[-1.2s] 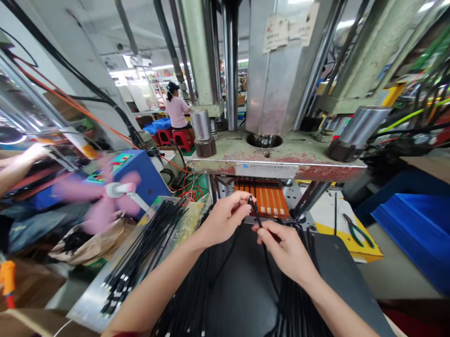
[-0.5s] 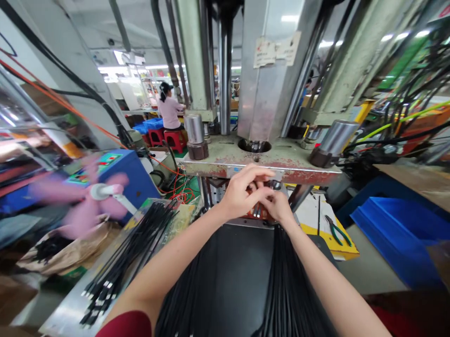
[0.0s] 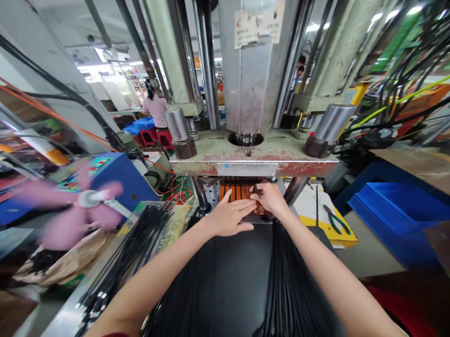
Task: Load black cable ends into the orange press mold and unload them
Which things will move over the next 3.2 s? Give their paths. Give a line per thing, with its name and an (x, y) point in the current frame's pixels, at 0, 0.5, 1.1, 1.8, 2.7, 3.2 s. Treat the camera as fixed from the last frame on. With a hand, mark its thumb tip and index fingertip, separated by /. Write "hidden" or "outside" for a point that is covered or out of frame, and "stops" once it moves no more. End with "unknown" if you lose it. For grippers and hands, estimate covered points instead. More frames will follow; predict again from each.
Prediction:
black cable with metal plugs: hidden hidden hidden (268, 219) (270, 196) (263, 198)
left hand: (252, 223)/(258, 205) (253, 176)/(252, 174) (211, 214)/(210, 215) (276, 189)/(278, 191) (270, 222)/(270, 204) (265, 179)/(263, 178)
right hand: (254, 192)/(250, 190) (256, 190)/(258, 191) (288, 225)/(293, 230) (261, 232)/(260, 237) (268, 189)/(262, 190) (264, 196)/(263, 191)

